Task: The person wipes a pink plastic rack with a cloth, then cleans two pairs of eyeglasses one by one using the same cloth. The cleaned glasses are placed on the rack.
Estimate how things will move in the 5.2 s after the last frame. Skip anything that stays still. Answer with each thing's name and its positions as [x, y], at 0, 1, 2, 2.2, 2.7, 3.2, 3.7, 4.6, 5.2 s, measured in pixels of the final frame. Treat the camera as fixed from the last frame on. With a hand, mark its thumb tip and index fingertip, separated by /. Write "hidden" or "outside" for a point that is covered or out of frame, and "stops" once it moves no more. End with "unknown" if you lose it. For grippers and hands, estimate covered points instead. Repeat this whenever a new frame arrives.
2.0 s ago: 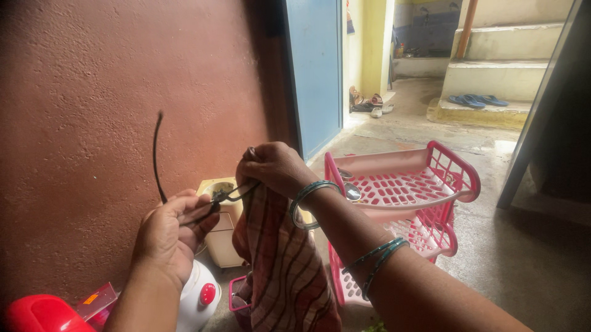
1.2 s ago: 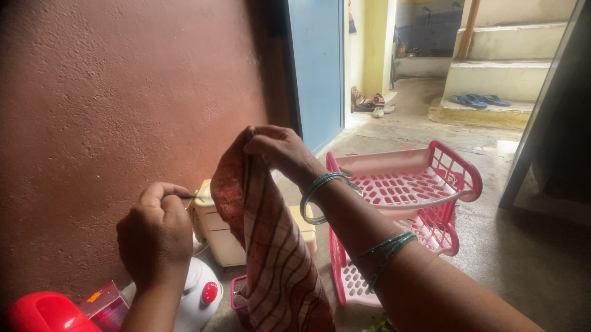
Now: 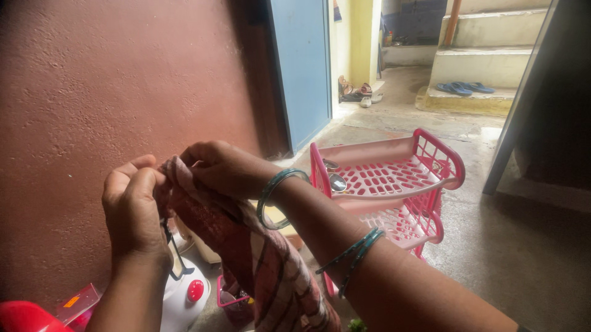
black-framed eyeglasses: [173, 244] [201, 217] [152, 192] [138, 192] [115, 198] [132, 179] [129, 141] [167, 126] [163, 121]
red and white striped cloth: [259, 254] [245, 235] [237, 236] [234, 235] [200, 210] [159, 230] [192, 233] [201, 205] [208, 193]
left hand: [155, 177]/[151, 160] [176, 127]/[188, 137] [95, 137]/[111, 145] [71, 144]/[93, 150] [64, 156]/[67, 157] [116, 145]/[117, 133] [125, 141]/[125, 121] [158, 136]/[162, 113] [160, 122]/[186, 103]
right hand: [182, 171]/[181, 170] [202, 142]/[179, 156] [204, 169]/[193, 179] [197, 168]/[188, 181] [185, 125]/[181, 132] [123, 151]/[145, 133] [160, 149]/[173, 139] [192, 120]/[181, 127] [198, 111]/[199, 119]

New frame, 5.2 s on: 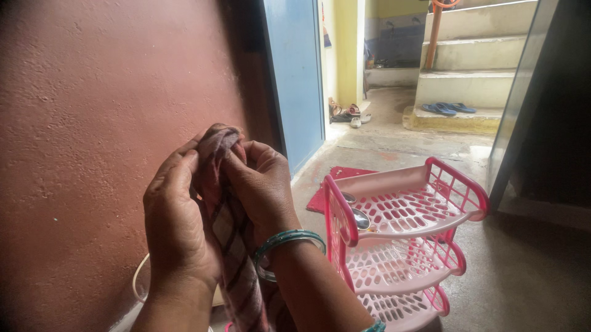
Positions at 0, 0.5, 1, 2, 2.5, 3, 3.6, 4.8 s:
black-framed eyeglasses: [186, 158] [181, 154] hidden hidden [130, 179] [162, 185] [155, 198] [156, 192]
red and white striped cloth: [233, 235] [223, 252] [218, 252] [208, 260] [208, 263] [221, 252] [224, 282] [224, 274]
left hand: [186, 160]/[213, 137] [164, 158]/[187, 146] [159, 161]/[168, 160] [142, 156]/[150, 149] [91, 148]/[112, 148] [98, 154]/[131, 162] [81, 169]/[107, 168] [128, 165]/[148, 168]
right hand: [223, 144]/[222, 152] [194, 176]/[183, 158] [194, 148]/[185, 162] [174, 160]/[171, 156] [177, 195]/[175, 196] [221, 160]/[206, 165] [187, 185]/[173, 191] [201, 168]/[189, 175]

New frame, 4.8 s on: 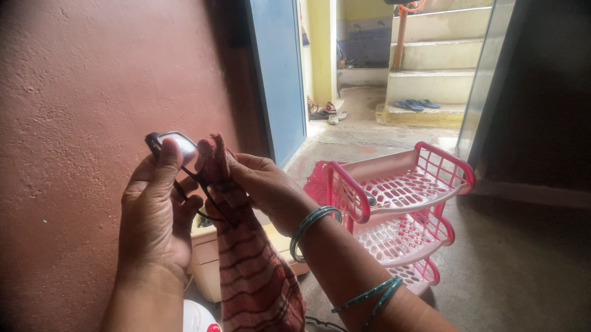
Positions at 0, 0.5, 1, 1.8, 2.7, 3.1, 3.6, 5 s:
black-framed eyeglasses: [192, 173] [205, 183] [205, 177] [196, 169] [193, 163] [187, 158] [191, 158] [180, 167]
red and white striped cloth: [251, 254] [248, 254] [255, 254] [260, 248] [260, 248] [239, 254] [250, 261] [242, 263]
left hand: [170, 147]/[182, 152] [184, 145]/[203, 157] [174, 138]/[197, 155] [152, 133]/[177, 147] [166, 133]/[196, 143] [162, 128]/[193, 142] [164, 129]/[185, 135] [139, 152]/[176, 151]
right hand: [226, 154]/[209, 162] [231, 150]/[226, 161] [232, 153]/[223, 166] [238, 183]/[227, 193] [237, 174]/[217, 173] [204, 195]/[200, 176] [218, 202]/[205, 190] [201, 160]/[203, 185]

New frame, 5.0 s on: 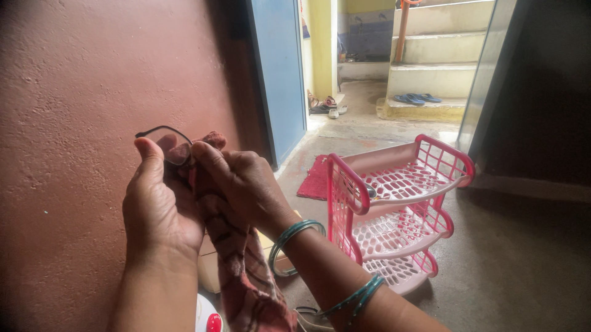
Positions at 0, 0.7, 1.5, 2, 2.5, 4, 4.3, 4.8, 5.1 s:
black-framed eyeglasses: [177, 157] [174, 157] [173, 171] [178, 179] [175, 175] [334, 110] [353, 130] [359, 161] [360, 165]
red and white striped cloth: [240, 254] [240, 254] [238, 245] [254, 255] [241, 267] [274, 264] [291, 260] [311, 257] [322, 261]
left hand: [135, 141]/[173, 141] [147, 136]/[192, 141] [135, 120]/[166, 136] [139, 143]/[167, 148] [131, 145]/[161, 148] [281, 181]/[278, 184] [313, 188]/[298, 190] [338, 193]/[323, 193] [357, 200]/[341, 197]
right hand: [198, 150]/[201, 175] [207, 148]/[204, 170] [222, 152]/[239, 178] [233, 148]/[240, 130] [191, 184]/[195, 174] [334, 119]/[332, 132] [339, 141]/[343, 152] [352, 174]/[361, 173] [352, 179]/[365, 176]

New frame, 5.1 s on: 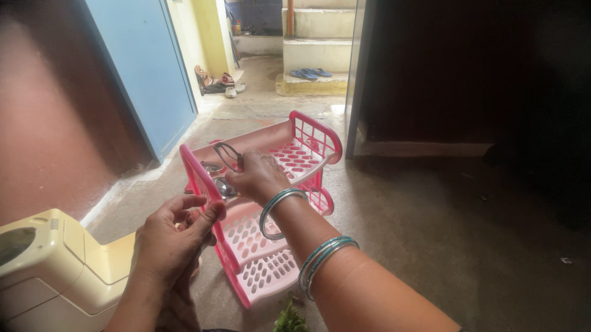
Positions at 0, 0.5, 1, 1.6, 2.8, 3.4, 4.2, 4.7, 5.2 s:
black-framed eyeglasses: [231, 158] [238, 169] [233, 163] [228, 161] [236, 191] stops
red and white striped cloth: [180, 297] [190, 295] [190, 298] [186, 301] outside outside outside outside outside
left hand: [220, 207]/[206, 203] [229, 213]/[217, 215] [227, 216]/[218, 216] [222, 216]/[216, 212] outside outside outside outside outside
right hand: [223, 176]/[241, 169] [242, 177]/[253, 177] [229, 173]/[244, 175] [224, 170]/[242, 173] outside outside outside outside outside

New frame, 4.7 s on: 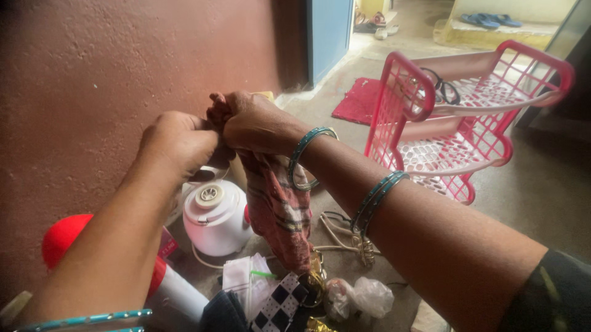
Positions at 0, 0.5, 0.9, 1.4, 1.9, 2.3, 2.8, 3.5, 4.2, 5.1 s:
red and white striped cloth: [275, 198] [288, 245] [301, 279] [313, 269] [317, 270] [308, 272] [302, 296] [280, 279] [225, 323] hidden
dark blue checked folded cloth: [222, 315] [222, 315] [222, 315] [222, 315] [222, 315] outside outside [208, 267] [79, 201] outside
left hand: [219, 141]/[223, 142] [224, 225]/[222, 211] [225, 256]/[223, 238] [230, 300]/[224, 274] [222, 328]/[234, 284] [217, 329]/[223, 311] [223, 311]/[230, 302] [195, 215]/[198, 179] [64, 195]/[71, 183] outside
right hand: [229, 130]/[221, 128] [232, 206]/[238, 198] [242, 254]/[245, 247] [251, 286]/[247, 278] [260, 290]/[258, 291] [249, 312]/[237, 295] [256, 324]/[239, 302] [219, 223]/[212, 206] [41, 147]/[52, 134] outside

